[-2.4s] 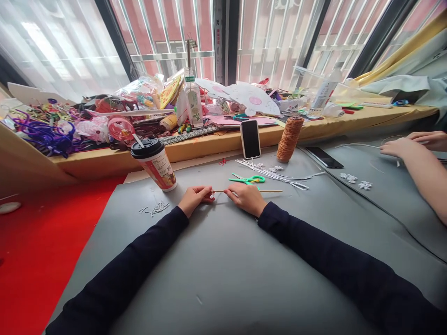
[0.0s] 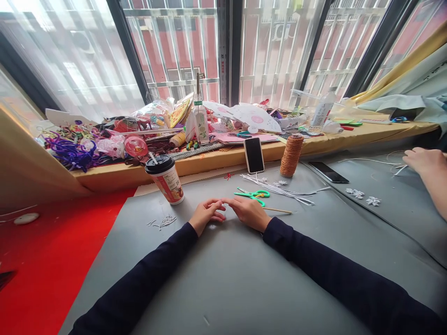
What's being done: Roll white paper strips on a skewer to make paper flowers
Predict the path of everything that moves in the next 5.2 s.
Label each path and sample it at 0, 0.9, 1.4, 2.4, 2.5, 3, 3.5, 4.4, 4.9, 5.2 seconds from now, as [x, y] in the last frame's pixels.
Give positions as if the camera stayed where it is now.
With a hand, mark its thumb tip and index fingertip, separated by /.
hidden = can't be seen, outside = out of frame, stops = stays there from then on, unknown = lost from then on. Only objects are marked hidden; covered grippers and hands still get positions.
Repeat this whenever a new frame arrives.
wooden skewer: [260, 207] [260, 198] [254, 195] [252, 195] [253, 197] [245, 196] [241, 196] [243, 195] [243, 195] [237, 205]
right hand: [234, 206]/[223, 200] [234, 204]/[222, 202] [232, 204]/[232, 202] [236, 200]/[235, 198] [236, 200]/[236, 199] [235, 199]/[236, 199] [237, 199]/[236, 198] [237, 198]/[235, 198] [237, 199]/[238, 195] [228, 209]/[223, 204]

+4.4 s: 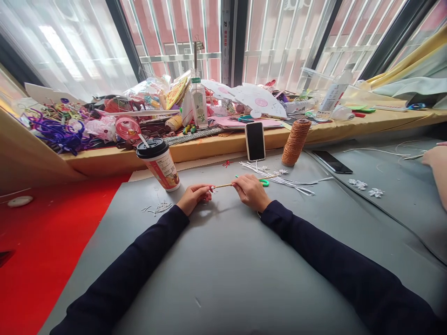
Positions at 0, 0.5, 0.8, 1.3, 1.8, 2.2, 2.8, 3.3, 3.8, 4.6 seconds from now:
wooden skewer: [241, 182] [241, 183] [234, 193] [234, 195] [237, 193] [240, 189] [249, 183] [251, 183] [253, 192] [257, 187]
white paper strip flower: [212, 190] [211, 192] [216, 195] [214, 198] [218, 192] [211, 197] [211, 192] [212, 195] [218, 189] [222, 187]
left hand: [211, 188]/[215, 188] [212, 188]/[214, 188] [216, 191]/[218, 192] [214, 197]/[216, 197] [218, 191]/[217, 192] [215, 190]/[215, 193] [212, 189]/[213, 190] [214, 191]/[213, 194] [219, 187]/[219, 188] [223, 186]/[222, 187]
right hand: [235, 186]/[233, 186] [235, 187]/[235, 183] [224, 197]/[220, 192] [224, 198]/[222, 197] [225, 197]/[224, 194] [226, 198]/[225, 189] [233, 189]/[234, 184] [231, 191]/[230, 185] [227, 190]/[220, 184] [229, 187]/[222, 183]

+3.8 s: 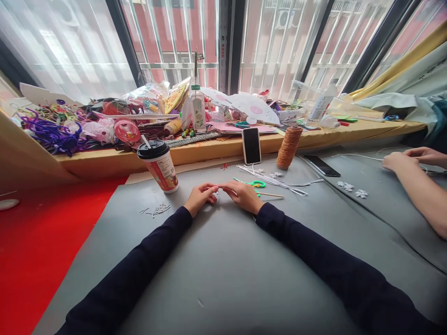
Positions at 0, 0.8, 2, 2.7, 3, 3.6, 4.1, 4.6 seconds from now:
wooden skewer: [251, 193] [254, 188] [250, 183] [254, 191] [253, 191] [256, 187] [256, 187] [251, 185]
right hand: [226, 191]/[219, 186] [228, 189]/[221, 185] [229, 185]/[221, 184] [226, 186]/[225, 184] [227, 186]/[223, 182] [229, 188]/[223, 187] [227, 187]/[227, 184] [226, 191]/[230, 189]

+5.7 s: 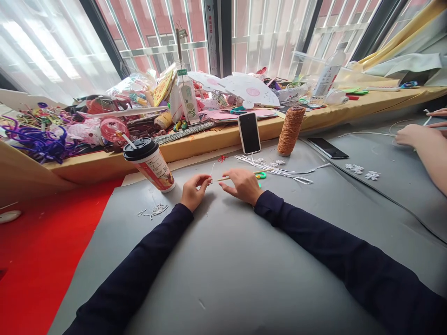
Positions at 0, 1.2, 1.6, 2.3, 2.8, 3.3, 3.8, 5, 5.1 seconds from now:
wooden skewer: [241, 176] [236, 183] [235, 185] [236, 184] [239, 184] [239, 183] [236, 185] [237, 179] [244, 171]
left hand: [210, 181]/[211, 177] [215, 184]/[218, 180] [216, 186]/[217, 183] [214, 183]/[214, 182] [216, 187]/[216, 186] [214, 184]/[216, 180] stops
right hand: [222, 184]/[224, 177] [220, 189]/[223, 187] [221, 189]/[222, 189] [222, 187]/[224, 186] [221, 188]/[224, 190] [221, 188]/[223, 187] [220, 188]/[222, 189] [226, 179]/[224, 176] [229, 173]/[226, 170]

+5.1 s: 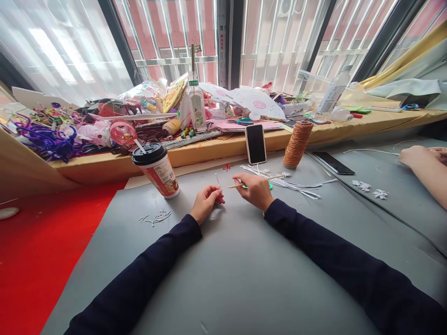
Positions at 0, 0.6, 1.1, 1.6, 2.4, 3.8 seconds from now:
wooden skewer: [251, 181] [251, 177] [262, 180] [256, 184] [257, 192] [262, 197]
right hand: [237, 183]/[233, 180] [234, 185]/[231, 183] [237, 191]/[237, 192] [235, 191]/[233, 188] [232, 193]/[227, 190] [230, 195]/[225, 192]

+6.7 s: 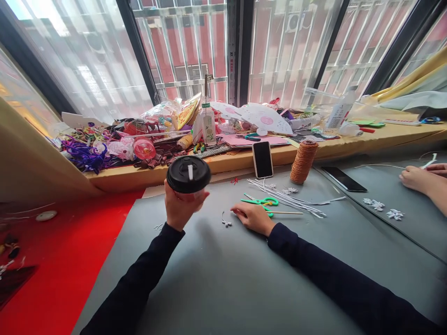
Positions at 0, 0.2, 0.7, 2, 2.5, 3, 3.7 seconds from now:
wooden skewer: [270, 212] [269, 213] [259, 209] [236, 210] [248, 210] [255, 210] [258, 205]
white paper strip flower: [226, 222] [226, 222] [226, 222] [226, 217] [225, 218] [225, 214] [224, 207]
paper coffee cup with black lid: [188, 184] [171, 186] stops
left hand: [201, 192]/[177, 177] [186, 188]/[165, 180] [176, 192]/[166, 185] [231, 208]/[232, 207] [233, 206]/[234, 206] unknown
right hand: [237, 212]/[232, 211] [236, 212]/[232, 210] [228, 217]/[224, 213] [232, 228]/[221, 191] unknown

